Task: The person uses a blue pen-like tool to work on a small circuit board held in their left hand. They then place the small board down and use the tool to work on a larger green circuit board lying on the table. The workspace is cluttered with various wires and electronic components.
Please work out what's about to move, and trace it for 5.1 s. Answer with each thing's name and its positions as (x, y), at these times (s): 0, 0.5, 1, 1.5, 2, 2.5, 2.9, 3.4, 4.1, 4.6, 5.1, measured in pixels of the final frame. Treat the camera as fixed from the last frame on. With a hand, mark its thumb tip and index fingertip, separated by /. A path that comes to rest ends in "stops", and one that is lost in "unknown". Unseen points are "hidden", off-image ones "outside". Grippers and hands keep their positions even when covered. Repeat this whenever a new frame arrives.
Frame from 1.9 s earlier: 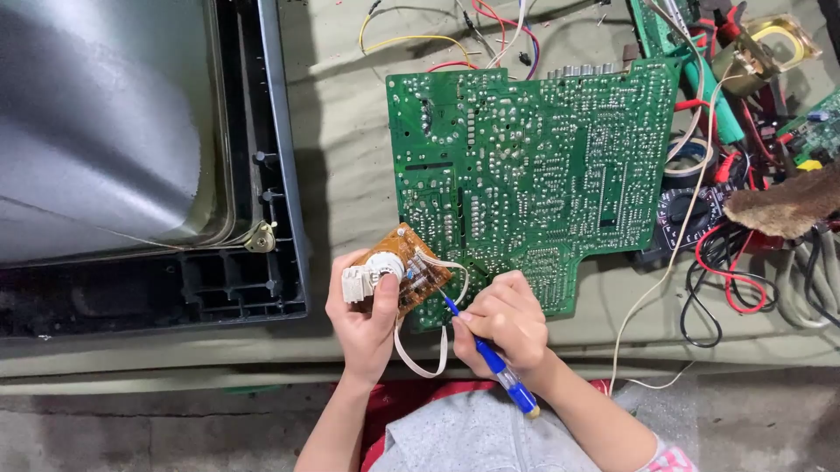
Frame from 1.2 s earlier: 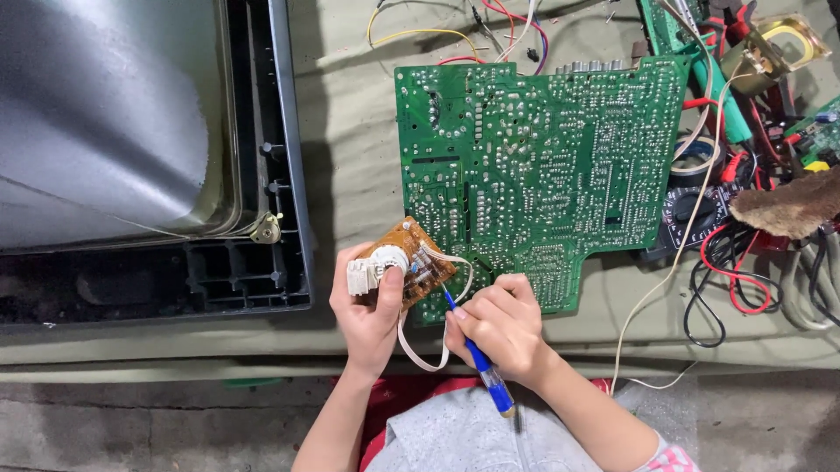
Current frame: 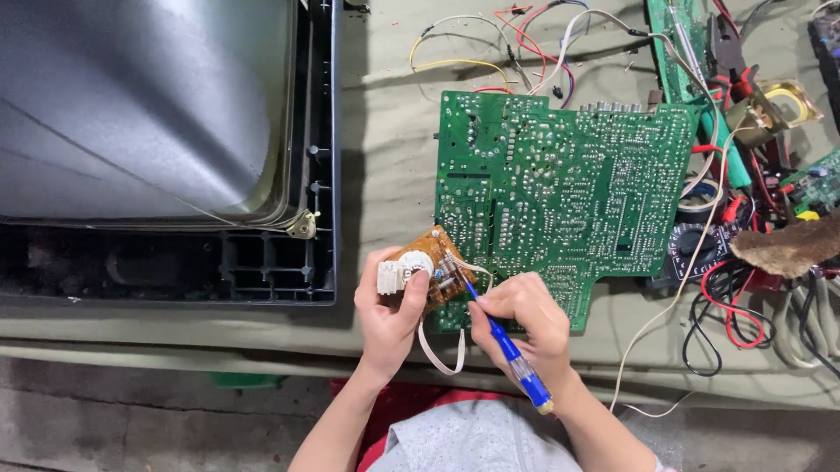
blue pen-like screwdriver: (509, 350) (514, 330) (502, 353) (534, 323) (546, 332) (536, 362) (532, 363) (519, 369) (515, 370) (519, 373) (509, 381)
left hand: (422, 273)/(411, 259) (422, 276)/(409, 259) (420, 276)/(410, 259) (421, 275)/(411, 257) (403, 281)/(395, 241) (416, 281)/(397, 249) (416, 279)/(400, 248) (418, 282)/(397, 253) stops
right hand: (471, 301)/(486, 314) (465, 300)/(482, 310) (465, 311)/(475, 317) (482, 292)/(485, 299) (493, 299)/(499, 299) (495, 322)/(503, 331) (488, 324)/(504, 338) (475, 325)/(486, 329) (473, 324)/(484, 329) (478, 333)/(489, 337) (468, 335)/(480, 335)

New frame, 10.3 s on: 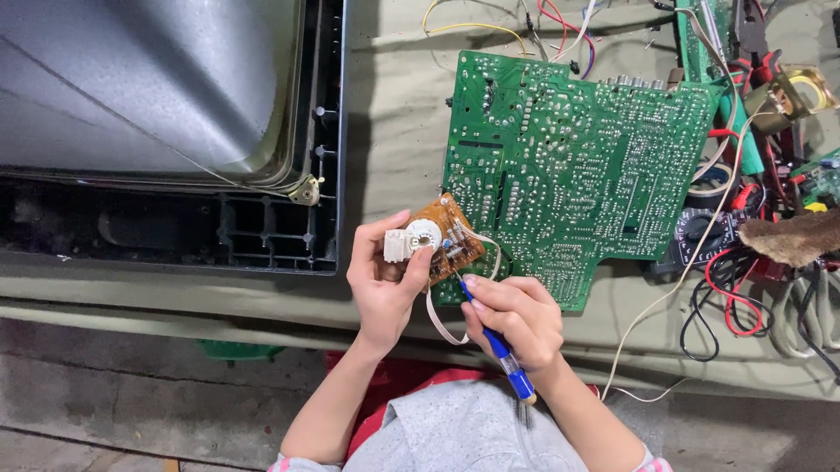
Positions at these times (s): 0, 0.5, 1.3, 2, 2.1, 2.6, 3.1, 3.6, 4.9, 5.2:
blue pen-like screwdriver: (499, 345) (501, 349) (489, 348) (494, 347) (493, 347) (491, 348) (486, 351) (484, 351) (519, 341) (496, 351)
left hand: (427, 250)/(402, 216) (426, 250)/(401, 215) (427, 250)/(402, 216) (427, 249)/(402, 217) (427, 249)/(402, 217) (428, 251)/(402, 218) (427, 249)/(401, 217) (427, 249)/(401, 217) (401, 247)/(410, 211) (407, 245)/(409, 210)
right hand: (464, 308)/(472, 313) (459, 314)/(469, 314) (452, 309)/(458, 312) (457, 309)/(463, 311) (455, 311)/(462, 313) (455, 308)/(465, 315) (449, 314)/(455, 317) (448, 316)/(454, 318) (487, 311)/(495, 312) (459, 309)/(470, 317)

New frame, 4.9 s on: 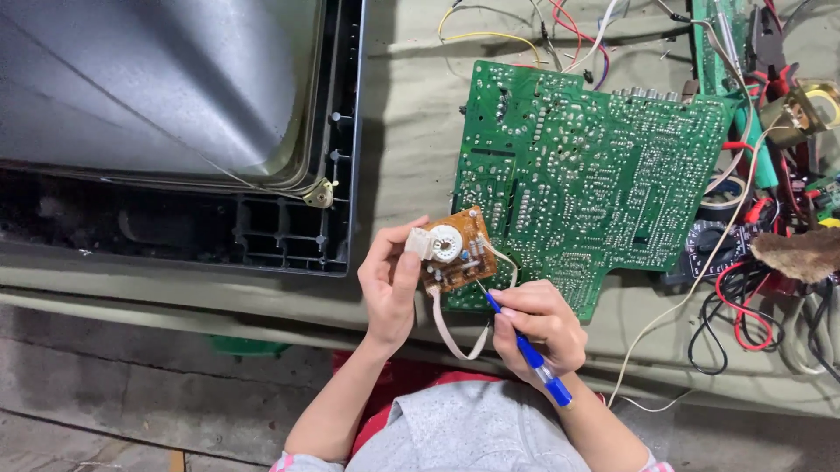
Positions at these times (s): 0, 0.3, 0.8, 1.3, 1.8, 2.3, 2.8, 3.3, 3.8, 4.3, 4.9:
blue pen-like screwdriver: (526, 349) (503, 358) (489, 356) (491, 358) (507, 362) (517, 358) (624, 393) (705, 434) (678, 412) (657, 387) (656, 336)
small orange and green circuit board with white socket: (455, 250) (456, 252) (455, 253) (456, 254) (456, 256) (457, 258) (451, 244) (501, 311) (560, 357) (555, 350) (541, 308)
left hand: (412, 252)/(421, 217) (418, 251)/(421, 216) (418, 255)/(419, 217) (420, 254)/(429, 229) (420, 256)/(429, 231) (417, 257)/(428, 223) (408, 268)/(395, 235) (469, 341)/(470, 345) (507, 367)/(510, 384) (502, 372)/(534, 398) (558, 432)/(556, 271)
right hand: (495, 318)/(503, 319) (467, 316)/(477, 324) (459, 310)/(470, 320) (459, 310)/(469, 314) (474, 318)/(482, 328) (485, 315)/(490, 323) (625, 358)/(567, 394) (691, 408)/(649, 413) (645, 353)/(594, 352) (625, 326)/(589, 347) (617, 272)/(598, 312)

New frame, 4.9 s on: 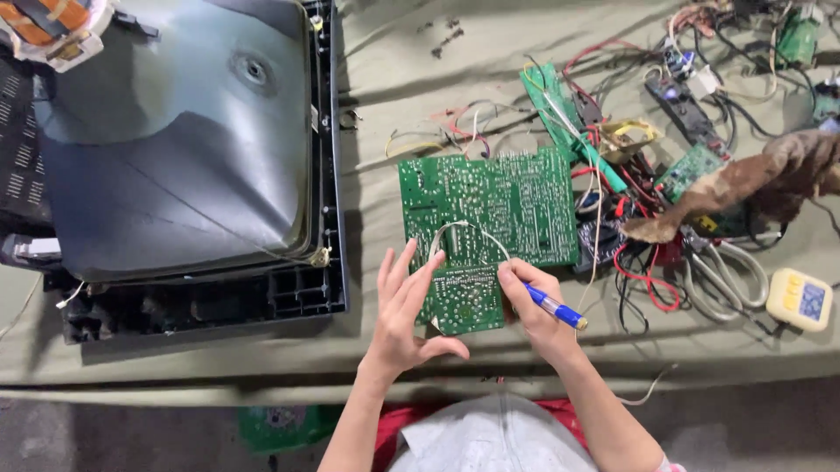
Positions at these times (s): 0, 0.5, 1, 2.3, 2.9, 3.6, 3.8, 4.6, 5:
blue pen-like screwdriver: (543, 300) (554, 267) (498, 285) (491, 289) (482, 288) stops
small orange and green circuit board with white socket: (466, 300) (441, 267) (437, 252) stops
left hand: (472, 361)/(435, 256) (456, 295)/(409, 241) (454, 280)/(413, 229) stops
right hand: (504, 264)/(504, 295) (543, 228)/(523, 211) (464, 256)/(470, 259) (458, 263)/(465, 267) (460, 257)/(457, 263) (460, 259)/(458, 267) (462, 257)/(460, 265) (452, 260)/(456, 271) (453, 258)/(457, 270)

